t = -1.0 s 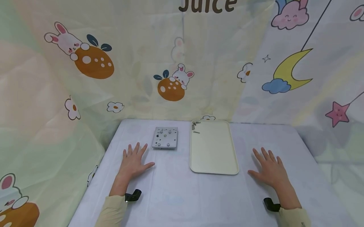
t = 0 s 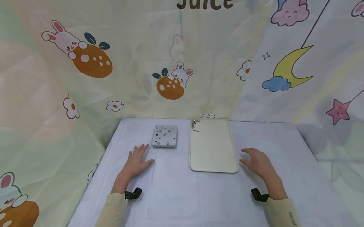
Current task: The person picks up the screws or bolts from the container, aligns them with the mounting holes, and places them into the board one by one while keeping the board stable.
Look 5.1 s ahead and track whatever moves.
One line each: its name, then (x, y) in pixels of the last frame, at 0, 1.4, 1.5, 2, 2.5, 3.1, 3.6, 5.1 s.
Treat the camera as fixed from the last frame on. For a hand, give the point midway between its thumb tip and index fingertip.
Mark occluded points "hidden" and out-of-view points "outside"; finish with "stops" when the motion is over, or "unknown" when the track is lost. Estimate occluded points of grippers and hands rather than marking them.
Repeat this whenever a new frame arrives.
left hand: (151, 153) (157, 137) stops
right hand: (244, 156) (238, 161) (239, 161) (238, 156) (213, 136) (196, 130) stops

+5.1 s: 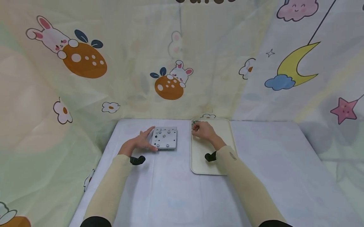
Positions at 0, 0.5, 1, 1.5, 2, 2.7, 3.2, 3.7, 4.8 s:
small metal screw: (193, 133) (181, 136) (174, 139) stops
right hand: (195, 131) (182, 136) (175, 138) (174, 140) (175, 140) (175, 141) (186, 139) (198, 133) (194, 130)

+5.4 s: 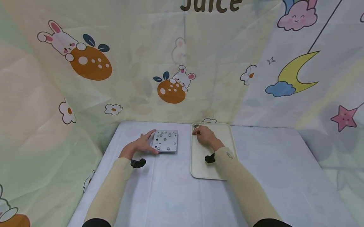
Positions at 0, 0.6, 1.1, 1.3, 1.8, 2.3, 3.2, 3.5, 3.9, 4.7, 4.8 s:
small metal screw: (193, 134) (197, 132) (197, 131) (196, 133) (197, 138) (198, 140) (185, 138) (178, 135) stops
right hand: (196, 135) (199, 133) (200, 132) (199, 134) (200, 141) (202, 142) (186, 137) (180, 135) stops

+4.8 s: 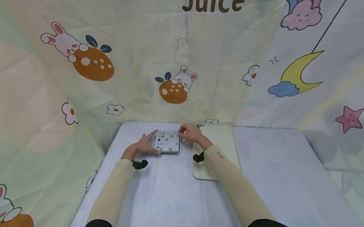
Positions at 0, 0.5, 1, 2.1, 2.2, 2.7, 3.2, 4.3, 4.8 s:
small metal screw: hidden hidden hidden (197, 128) (196, 128) (195, 130) (193, 134) (176, 134) (175, 132)
right hand: (181, 134) (200, 132) (203, 132) (197, 130) (197, 130) (198, 132) (196, 134) (177, 135) (176, 133)

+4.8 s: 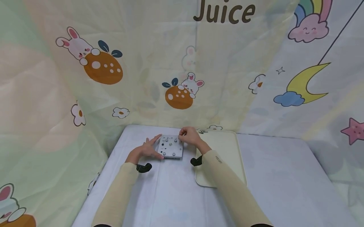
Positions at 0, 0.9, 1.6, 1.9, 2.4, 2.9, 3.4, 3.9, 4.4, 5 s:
small metal screw: hidden hidden hidden hidden hidden (200, 132) (199, 134) (198, 134) (187, 134) (174, 136)
right hand: (181, 137) (180, 136) (196, 135) (206, 135) (207, 134) (201, 134) (201, 135) (200, 134) (188, 133) (175, 136)

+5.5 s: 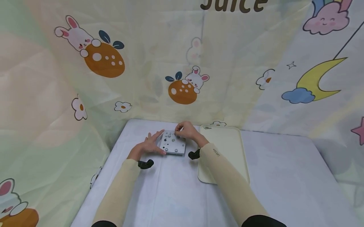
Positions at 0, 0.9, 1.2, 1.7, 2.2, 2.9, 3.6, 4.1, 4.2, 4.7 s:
small metal screw: hidden hidden hidden hidden (207, 128) (207, 130) (201, 136) (184, 137) (181, 138) (170, 140)
right hand: (176, 133) (178, 132) (184, 130) (200, 129) (210, 129) (208, 132) (205, 135) (186, 136) (183, 137) (171, 139)

